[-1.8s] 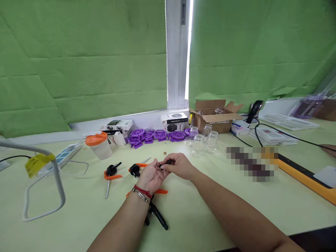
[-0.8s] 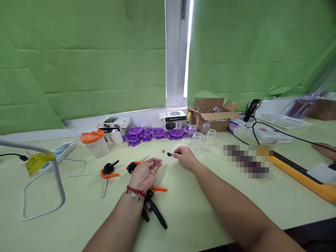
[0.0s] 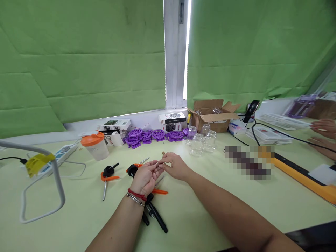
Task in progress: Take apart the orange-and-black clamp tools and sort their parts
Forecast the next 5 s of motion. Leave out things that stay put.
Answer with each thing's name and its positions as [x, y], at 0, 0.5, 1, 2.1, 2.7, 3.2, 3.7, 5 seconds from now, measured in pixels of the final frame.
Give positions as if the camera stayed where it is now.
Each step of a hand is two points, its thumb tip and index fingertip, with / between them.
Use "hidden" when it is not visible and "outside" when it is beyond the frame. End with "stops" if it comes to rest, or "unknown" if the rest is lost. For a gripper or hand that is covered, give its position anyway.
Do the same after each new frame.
left hand: [157, 166]/[156, 160] [158, 168]/[156, 159] [157, 169]/[155, 160] [152, 161]/[154, 160] [155, 158]/[158, 161] stops
right hand: [161, 165]/[157, 164] [175, 151]/[173, 152] [172, 154]/[171, 153] [160, 162]/[157, 162] [155, 174]/[156, 175] [159, 161]/[158, 163] [172, 154]/[171, 154] [172, 159]/[169, 156]

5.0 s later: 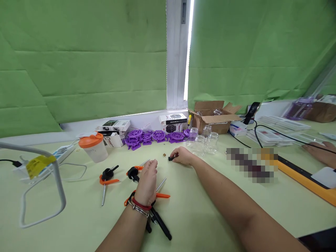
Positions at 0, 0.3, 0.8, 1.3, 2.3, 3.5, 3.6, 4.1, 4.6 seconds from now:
black tool body with metal rod: [108, 174] [108, 174] [108, 174] [109, 175] [161, 179] [126, 161] [132, 163] [155, 177] [159, 193]
bent orange lever: [106, 182] [106, 182] [106, 182] [108, 183] [155, 174] [127, 176] [130, 179] [149, 185] [147, 203]
orange-and-black clamp tool: [133, 200] [133, 200] [133, 200] [133, 200] [133, 200] [86, 202] [77, 202] stops
orange-and-black clamp tool: [152, 210] [152, 210] [152, 210] [152, 210] [152, 210] [104, 196] [101, 195] stops
left hand: [156, 160]/[158, 164] [157, 160]/[158, 164] [153, 157]/[155, 161] [107, 170]/[102, 173] [166, 185]/[163, 176] [131, 161]/[131, 157] [136, 164]/[136, 159] [160, 186]/[159, 184] [160, 203]/[159, 200]
right hand: [174, 162]/[170, 158] [171, 161]/[168, 158] [171, 160]/[170, 154] [175, 166]/[174, 163] [164, 177]/[167, 182] unknown

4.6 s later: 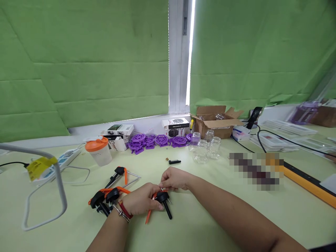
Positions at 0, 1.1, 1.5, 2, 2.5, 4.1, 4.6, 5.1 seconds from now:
black tool body with metal rod: [162, 197] [159, 195] [153, 183] [159, 179] [179, 185] [180, 184] [180, 184] [171, 179]
bent orange lever: [151, 207] [148, 201] [143, 191] [137, 178] [139, 172] [140, 162] [139, 165] [139, 165]
thin metal pin: [162, 188] [158, 169] [158, 167] [157, 165] stops
orange-and-black clamp tool: [119, 172] [119, 172] [119, 172] [119, 172] [119, 172] [119, 172] [115, 164] [110, 156]
black plastic nozzle tube: [110, 183] [110, 183] [110, 183] [110, 183] [110, 183] [110, 183] [108, 178] [106, 173]
left hand: [163, 207]/[163, 204] [156, 207]/[158, 201] [154, 192]/[152, 188] [143, 179]/[141, 184] [137, 169]/[138, 170] [135, 171]/[140, 164] [128, 164]/[129, 162] [114, 151]/[113, 154]
right hand: [159, 187]/[163, 187] [157, 162]/[156, 163] [154, 159]/[154, 160] [155, 180]/[157, 179] [173, 185]/[176, 186] [174, 184]/[176, 186] [174, 184]/[177, 187] [166, 179]/[170, 180]

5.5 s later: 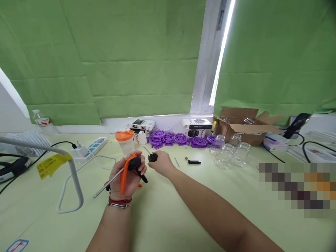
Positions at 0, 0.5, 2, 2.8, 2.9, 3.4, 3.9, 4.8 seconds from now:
black tool body with metal rod: [153, 157] hidden [143, 164] stops
orange-and-black clamp tool: [134, 163] [128, 162] [189, 169] [184, 169] [183, 169] [182, 168] stops
black plastic nozzle tube: [143, 177] [135, 176] [206, 187] [198, 185] [196, 184] [193, 183] [193, 183] [190, 183]
left hand: [126, 158]/[141, 153] [122, 157]/[135, 154] [202, 193]/[187, 160] [194, 188]/[186, 168] [194, 188]/[185, 168] [190, 185]/[183, 169] [190, 185]/[183, 168] [190, 188]/[180, 169]
right hand: [150, 164]/[152, 160] [142, 171]/[144, 168] [195, 179]/[192, 184] [193, 181]/[186, 180] [194, 180]/[187, 174] [195, 183]/[186, 175] [193, 180]/[186, 176] [193, 180]/[187, 178]

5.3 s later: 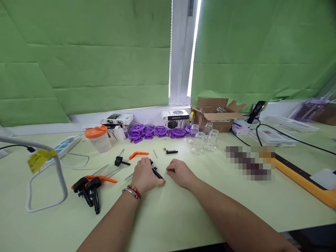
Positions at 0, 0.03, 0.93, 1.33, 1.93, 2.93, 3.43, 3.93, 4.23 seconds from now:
orange-and-black clamp tool: [151, 163] [151, 163] [149, 163] [148, 163] [148, 163] [143, 163] stops
black plastic nozzle tube: [159, 174] [158, 174] [158, 175] [158, 175] [163, 169] [166, 170] [171, 162] [175, 158] [173, 160]
left hand: [162, 180]/[153, 164] [163, 181]/[153, 165] [163, 182]/[151, 162] [164, 182]/[151, 162] [157, 173]/[149, 165] [162, 162]/[167, 167] [165, 166]/[167, 166] [161, 164]/[165, 165] [166, 175]/[167, 173]
right hand: [169, 171]/[166, 170] [169, 171]/[165, 172] [162, 153]/[163, 154] [162, 151]/[163, 152] [159, 174]/[160, 171] [170, 170]/[164, 170] [171, 161]/[171, 161] [177, 156]/[177, 157] [175, 160]/[176, 160]

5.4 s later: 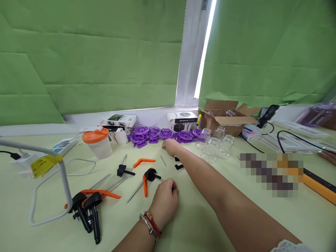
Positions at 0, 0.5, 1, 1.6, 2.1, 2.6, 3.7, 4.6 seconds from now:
orange-and-black clamp tool: [151, 174] [151, 174] [151, 174] [151, 174] [151, 174] [151, 174] [174, 172] [170, 172]
left hand: [175, 190]/[176, 192] [175, 189]/[176, 192] [175, 188]/[177, 191] [179, 179]/[179, 181] [186, 186]/[183, 175] [185, 187]/[185, 178] [159, 170]/[159, 159] [174, 175]/[168, 163]
right hand: [168, 151]/[164, 151] [174, 148]/[170, 149] [178, 154]/[173, 153] [182, 184]/[179, 185] [187, 151]/[185, 153] [183, 160]/[181, 159] [176, 177]/[174, 171] [173, 181]/[176, 184]

